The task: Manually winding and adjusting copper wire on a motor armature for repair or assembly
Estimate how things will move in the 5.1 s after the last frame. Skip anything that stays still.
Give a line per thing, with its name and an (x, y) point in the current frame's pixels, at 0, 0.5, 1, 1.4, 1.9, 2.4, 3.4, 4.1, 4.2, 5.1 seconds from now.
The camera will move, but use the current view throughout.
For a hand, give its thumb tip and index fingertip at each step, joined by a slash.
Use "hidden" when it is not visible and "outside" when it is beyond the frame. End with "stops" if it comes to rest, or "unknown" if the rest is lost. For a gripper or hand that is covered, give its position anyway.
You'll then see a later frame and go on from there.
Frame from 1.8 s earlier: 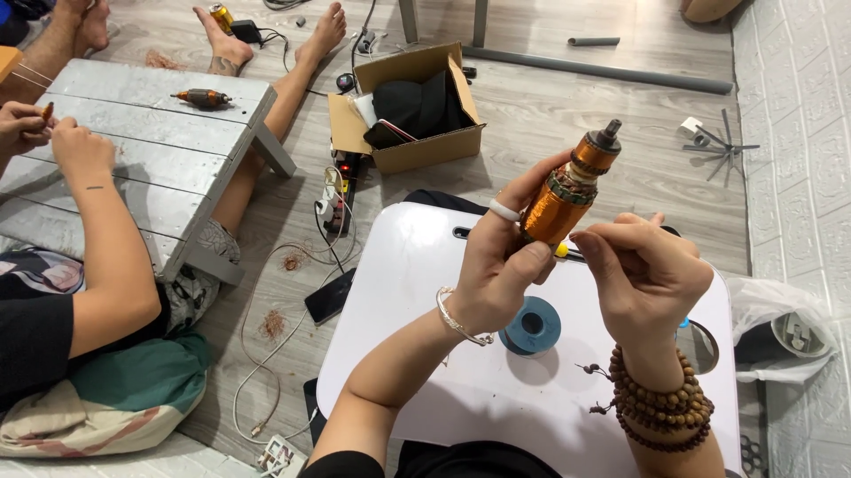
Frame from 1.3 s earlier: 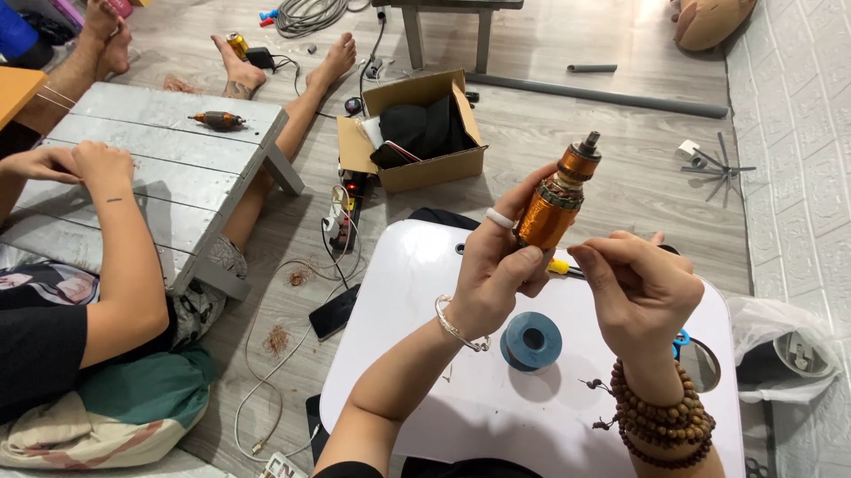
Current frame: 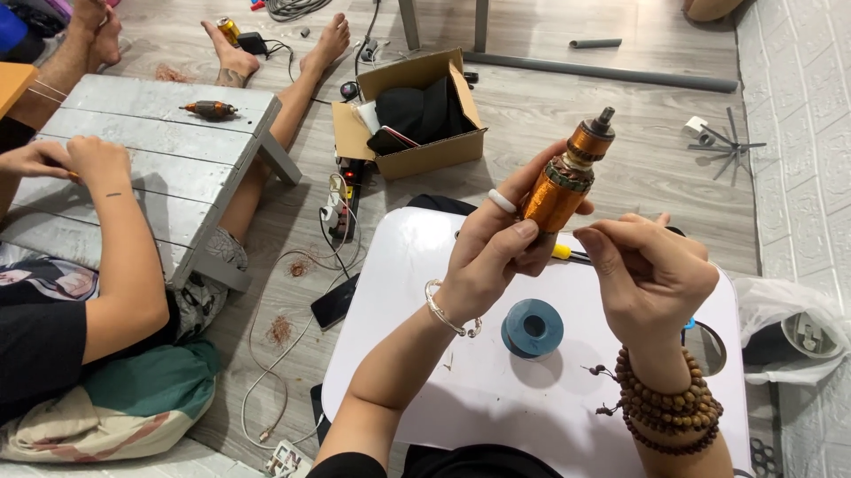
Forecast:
copper-wound motor armature: (561, 187) (564, 197) (561, 197) (572, 207) (572, 200) (573, 194) (571, 197) (563, 202) (563, 202) (592, 245)
left hand: (536, 231)/(555, 144) (530, 237)/(568, 154) (528, 237)/(567, 157) (547, 241)/(574, 174) (537, 213)/(569, 168) (547, 227)/(570, 164) (544, 225)/(567, 166) (544, 234)/(562, 166) (548, 235)/(561, 164) (590, 288)/(593, 205)
right hand: (576, 233)/(587, 236) (571, 234)/(581, 223) (569, 233)/(578, 229) (570, 242)/(573, 242) (568, 240)/(576, 236) (573, 244)/(587, 236) (572, 242)/(582, 228) (568, 234)/(566, 244) (566, 232)/(564, 242) (612, 263)/(688, 216)

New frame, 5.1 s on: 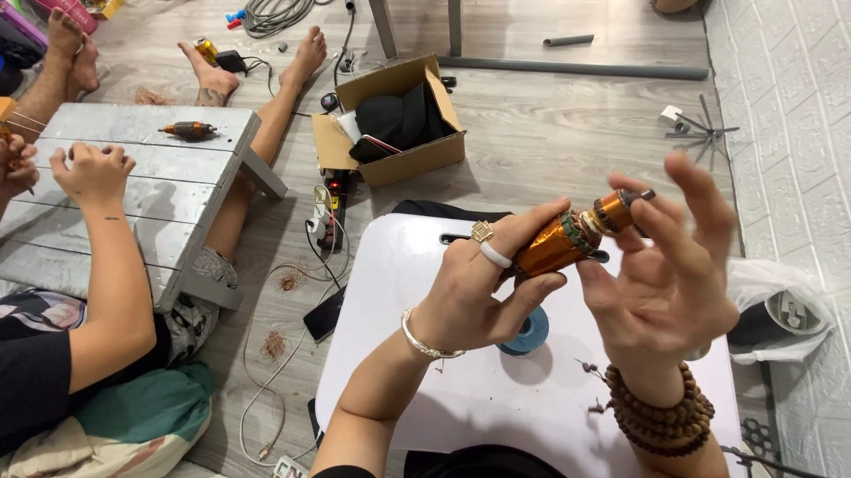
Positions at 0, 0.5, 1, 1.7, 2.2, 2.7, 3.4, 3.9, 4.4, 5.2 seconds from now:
copper-wound motor armature: (564, 239) (566, 239) (567, 241) (582, 239) (528, 191) (532, 189) (489, 200) (427, 197) (496, 223) (564, 277)
left hand: (565, 281)/(561, 201) (565, 282)/(563, 205) (567, 279)/(565, 203) (573, 265)/(578, 208) (533, 224)/(522, 157) (533, 223)/(534, 159) (471, 216)/(490, 194) (416, 217)/(428, 189) (485, 250)/(493, 207) (568, 314)/(564, 246)
right hand: (585, 256)/(649, 206) (585, 268)/(638, 203) (586, 270)/(641, 209) (588, 269)/(659, 213) (544, 241)/(551, 190) (552, 241)/(562, 232) (522, 257)/(509, 242) (560, 241)/(558, 214) (520, 263)/(573, 183) (570, 292)/(553, 270)

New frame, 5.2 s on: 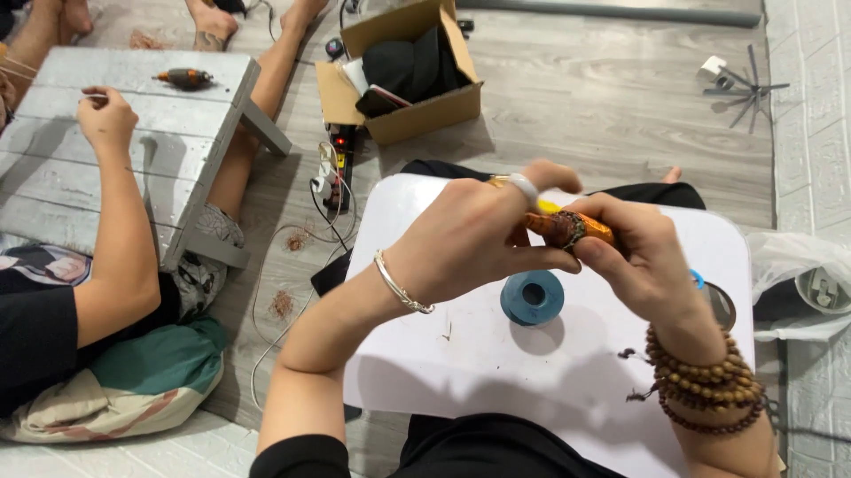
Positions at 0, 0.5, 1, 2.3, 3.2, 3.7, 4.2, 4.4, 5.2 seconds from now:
copper-wound motor armature: (569, 230) (573, 221) (570, 212) (580, 208) (590, 194) (595, 195) (597, 199) (594, 201) (591, 210)
left hand: (572, 268)/(572, 194) (577, 256)/(594, 189) (565, 241)/(594, 169) (568, 235)/(575, 166) (575, 240)/(562, 209) (576, 240)/(565, 207) (561, 226)/(560, 209) (558, 222)/(562, 201) (549, 223)/(544, 212)
right hand: (576, 246)/(558, 224) (612, 213)/(559, 220) (597, 207)/(551, 220) (588, 217)/(565, 234) (608, 203)/(565, 212) (625, 201)/(561, 207) (621, 205)/(563, 206) (621, 210)/(570, 221) (600, 216)/(567, 233)

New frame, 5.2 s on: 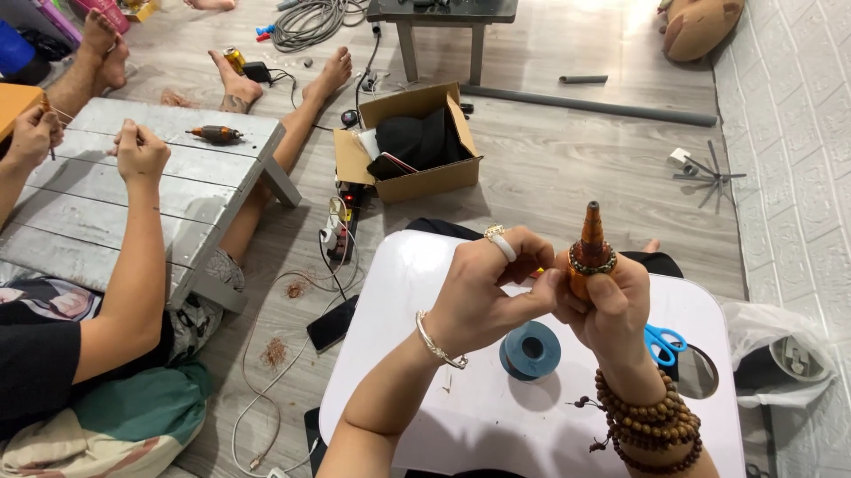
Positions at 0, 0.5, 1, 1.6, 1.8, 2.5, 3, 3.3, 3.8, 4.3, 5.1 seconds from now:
copper-wound motor armature: (590, 266) (578, 257) (549, 290) (556, 296) (566, 290) (569, 220) (563, 214) (567, 216) (567, 221) stops
left hand: (555, 274)/(551, 265) (543, 275)/(549, 258) (541, 298)/(543, 271) (534, 313)/(523, 304) (548, 302)/(562, 269) (546, 251)/(566, 192) (541, 248)/(554, 186) (540, 250)/(561, 185) (534, 257)/(563, 187) (535, 264)/(557, 191) (555, 264)/(562, 203)
right hand: (598, 272)/(568, 285) (568, 270)/(553, 277) (527, 315)/(544, 299) (549, 324)/(555, 303) (557, 319)/(575, 300) (544, 258)/(608, 192) (561, 261)/(570, 262) (571, 264)/(577, 263) (577, 265)/(587, 263) stops

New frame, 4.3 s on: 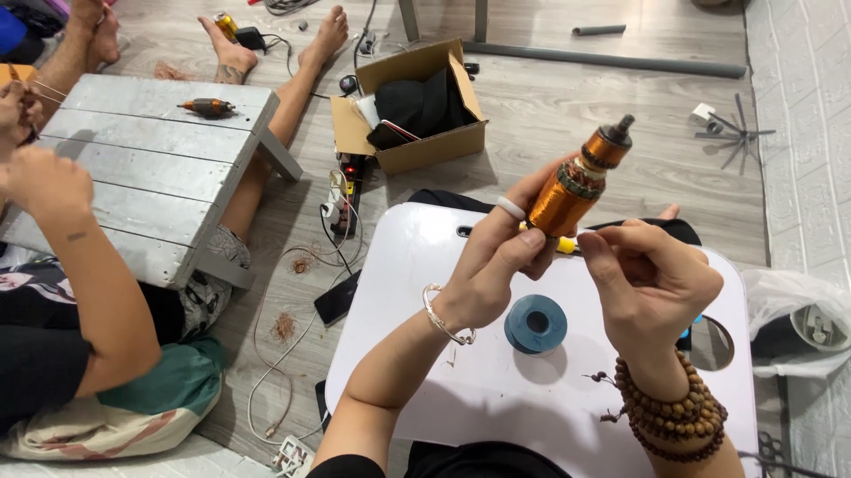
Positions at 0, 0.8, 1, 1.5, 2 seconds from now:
left hand: (539, 243)/(563, 161) (561, 241)/(569, 174) (565, 238)/(578, 166) (559, 236)/(571, 168) (551, 225)/(574, 164)

